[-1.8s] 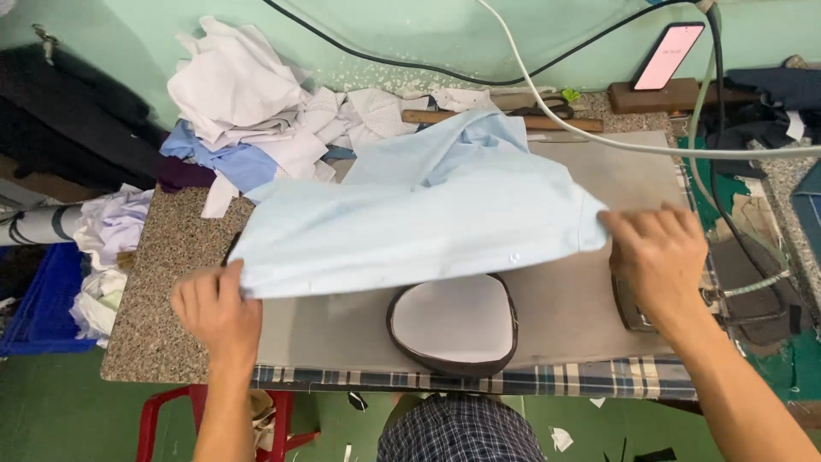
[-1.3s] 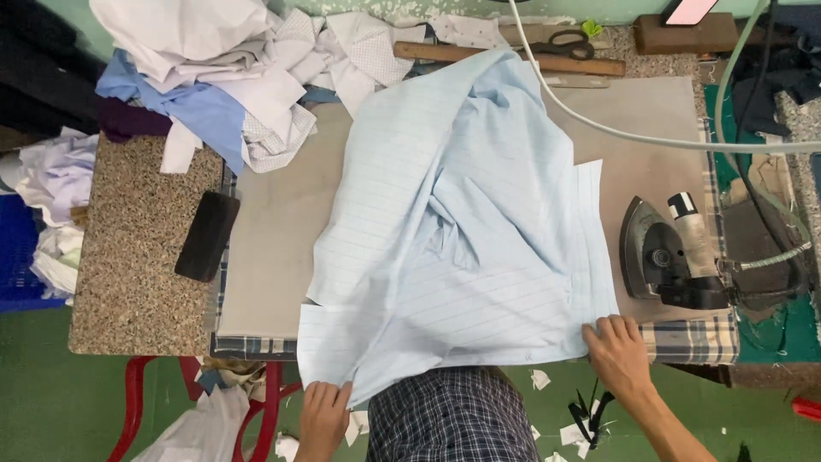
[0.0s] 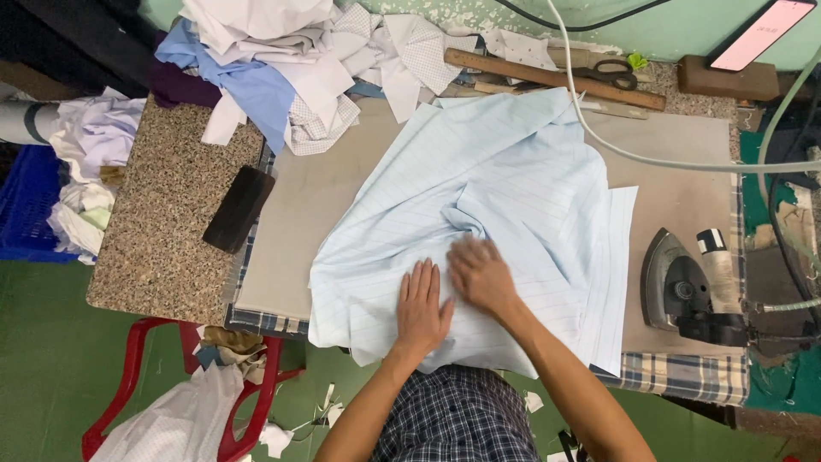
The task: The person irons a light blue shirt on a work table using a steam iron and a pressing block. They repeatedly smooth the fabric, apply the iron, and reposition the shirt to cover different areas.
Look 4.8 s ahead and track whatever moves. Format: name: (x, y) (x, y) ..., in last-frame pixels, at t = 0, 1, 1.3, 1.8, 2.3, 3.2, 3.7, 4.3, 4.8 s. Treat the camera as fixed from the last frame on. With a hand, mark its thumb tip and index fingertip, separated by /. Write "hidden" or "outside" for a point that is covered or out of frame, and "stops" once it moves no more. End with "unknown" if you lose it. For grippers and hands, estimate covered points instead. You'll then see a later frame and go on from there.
steam iron: (689, 289) (689, 289) (689, 289) (689, 289) (694, 286) (452, 284) (443, 283) (493, 283) (612, 322)
black rectangular pressing block: (239, 209) (239, 209) (239, 209) (239, 209) (239, 209) (237, 196) (246, 199) (306, 310) (471, 295)
left hand: (452, 297)/(439, 267) (472, 290)/(461, 254) (516, 317)/(513, 280) (542, 337)/(537, 296) (549, 369)/(545, 336) (271, 215)/(233, 192) (266, 216)/(237, 198) (268, 323)/(318, 299) (445, 328)/(444, 293)
right hand: (449, 271)/(447, 255) (567, 284)/(579, 273) (511, 311)/(513, 285) (673, 318)/(726, 307) (705, 261)/(709, 263) (434, 292)/(456, 275) (427, 291)/(450, 275) (472, 300)/(494, 289) (585, 317)/(600, 310)

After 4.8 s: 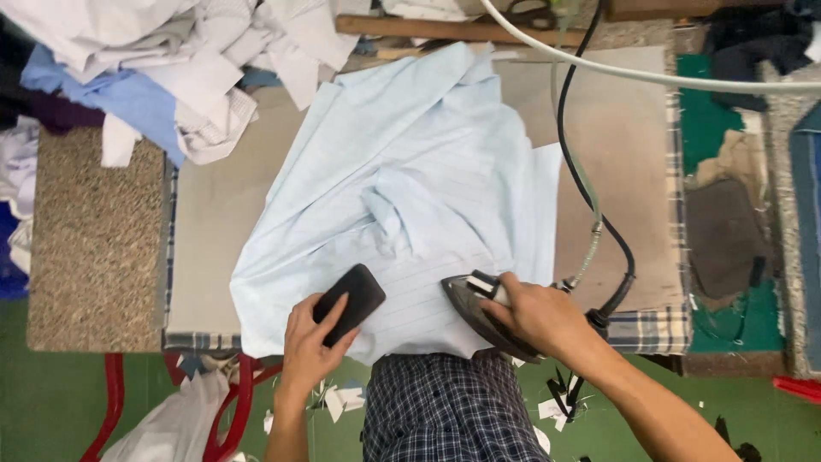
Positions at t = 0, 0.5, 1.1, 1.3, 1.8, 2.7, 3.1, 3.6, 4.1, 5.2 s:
light blue striped shirt: (404, 212) (404, 212) (404, 212) (404, 212) (401, 225) (442, 233) (486, 284) outside (388, 166) (398, 178)
steam iron: (494, 312) (635, 247) (631, 243) (637, 237) (644, 228) stops
black rectangular pressing block: (348, 304) (415, 291) (168, 285) (164, 290) stops
left hand: (355, 330)/(345, 296) (426, 313)/(438, 288) (186, 288)/(160, 274) (179, 284)/(153, 273) (245, 264)/(241, 272) (347, 226)/(361, 205) (250, 147)/(238, 127) unknown
right hand: (483, 304)/(505, 291) (645, 211)/(663, 223) (622, 291)/(664, 248) (638, 282)/(669, 244) (654, 256)/(677, 231) (353, 385)/(350, 401) outside outside (534, 262)/(526, 256) (500, 324)/(507, 298)

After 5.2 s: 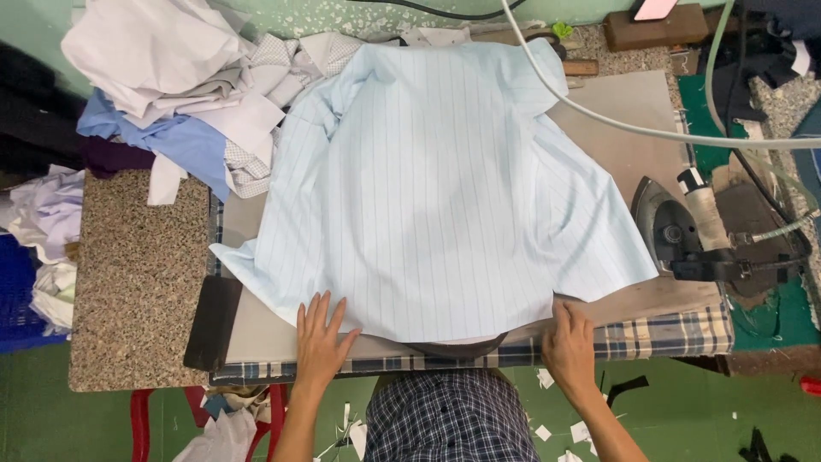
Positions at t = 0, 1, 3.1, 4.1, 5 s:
light blue striped shirt: (434, 199) (451, 315) outside (420, 461) (429, 266)
oval pressing pad with white top: (455, 348) hidden (449, 387) (394, 325) hidden
left hand: (358, 330)/(344, 299) (349, 290)/(341, 277) (413, 343)/(415, 323) outside (286, 280)/(265, 262)
right hand: (552, 331)/(557, 305) (532, 297)/(533, 281) outside outside (690, 196)/(733, 168)

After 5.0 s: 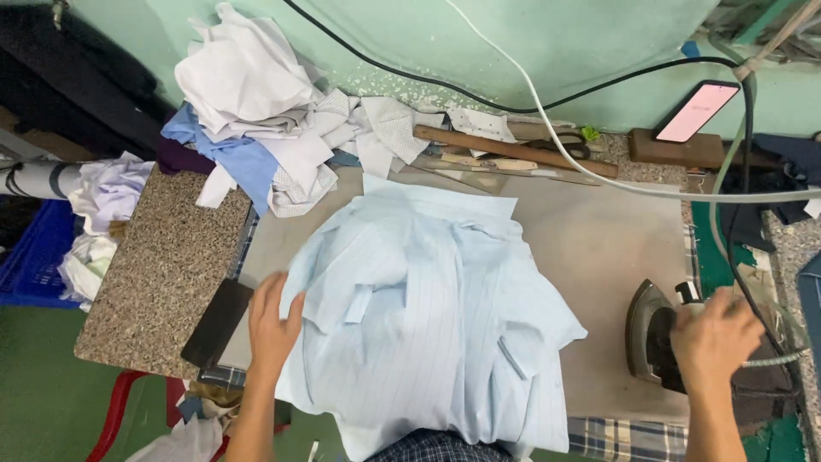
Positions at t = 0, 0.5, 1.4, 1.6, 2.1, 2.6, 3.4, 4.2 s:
light blue striped shirt: (430, 314) (422, 320) (418, 314) (413, 315) (437, 334) (436, 331) (439, 329) (447, 328)
steam iron: (670, 336) (643, 304) (646, 279) (650, 282) (650, 282) (650, 282) (650, 282) (642, 335)
left hand: (300, 296)/(287, 276) (320, 302)/(293, 277) (354, 375)/(347, 360) (386, 400)/(366, 364) (415, 453)/(405, 444) (416, 382)/(414, 344) (446, 308)/(443, 275) (412, 350)/(409, 332)
right hand: (687, 306)/(728, 288) (653, 291)/(679, 285) (625, 285)/(640, 260) (497, 272)/(538, 256) (605, 302)/(602, 302) (438, 335)/(449, 313) (580, 306)/(596, 288) (649, 314)/(668, 315)

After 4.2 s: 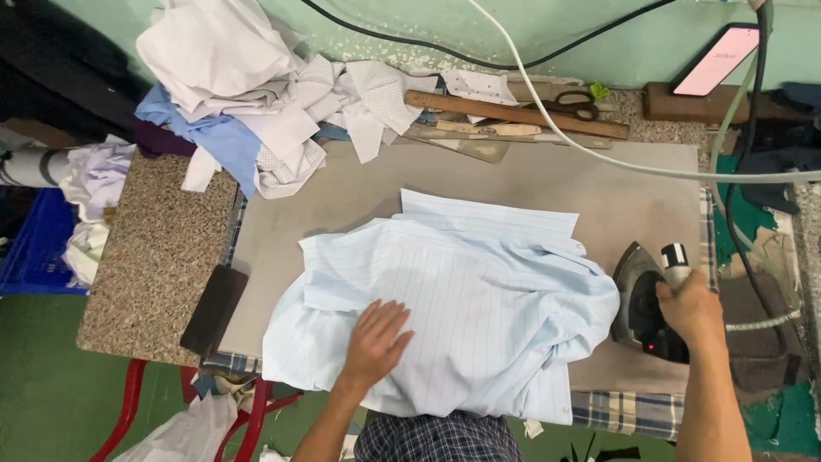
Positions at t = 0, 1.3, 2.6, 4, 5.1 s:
light blue striped shirt: (449, 308) (399, 298) (409, 279) (437, 289) (441, 305)
steam iron: (654, 305) (413, 270) (411, 257) (554, 317) (683, 307)
left hand: (413, 332)/(410, 314) (379, 297)/(389, 226) (379, 293)/(384, 219) (377, 294)/(394, 237) (312, 261)/(293, 229)
right hand: (663, 285)/(683, 285) (404, 245)/(435, 252) (401, 262)/(428, 252) (555, 303)/(579, 301) (604, 336)/(643, 321)

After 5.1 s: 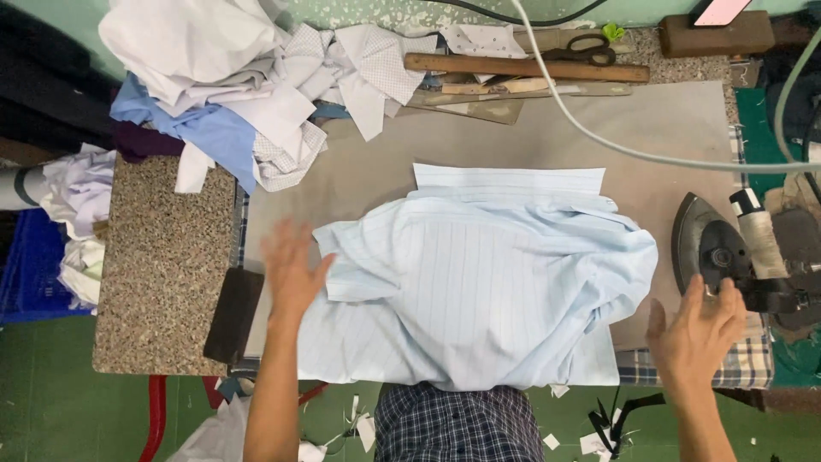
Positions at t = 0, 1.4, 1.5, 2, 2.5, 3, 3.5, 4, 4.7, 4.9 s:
black rectangular pressing block: (233, 316) (267, 283) (251, 296) (250, 306) stops
left hand: (334, 254)/(309, 222) (291, 293)/(261, 271) (271, 300)/(246, 280) (369, 232)/(366, 212) (395, 162)/(386, 162) (443, 324)/(438, 285) (473, 274)/(473, 238) (479, 278)/(473, 239) (442, 287)/(418, 269) (436, 283)/(395, 258)
right hand: (657, 297)/(700, 276) (551, 346)/(568, 329) (544, 339)/(557, 323) (509, 256)/(515, 255) (547, 221)/(550, 228) (469, 289)/(480, 263) (468, 290)/(485, 263) (583, 297)/(604, 280) (729, 230)/(745, 234) (739, 224)/(758, 221)

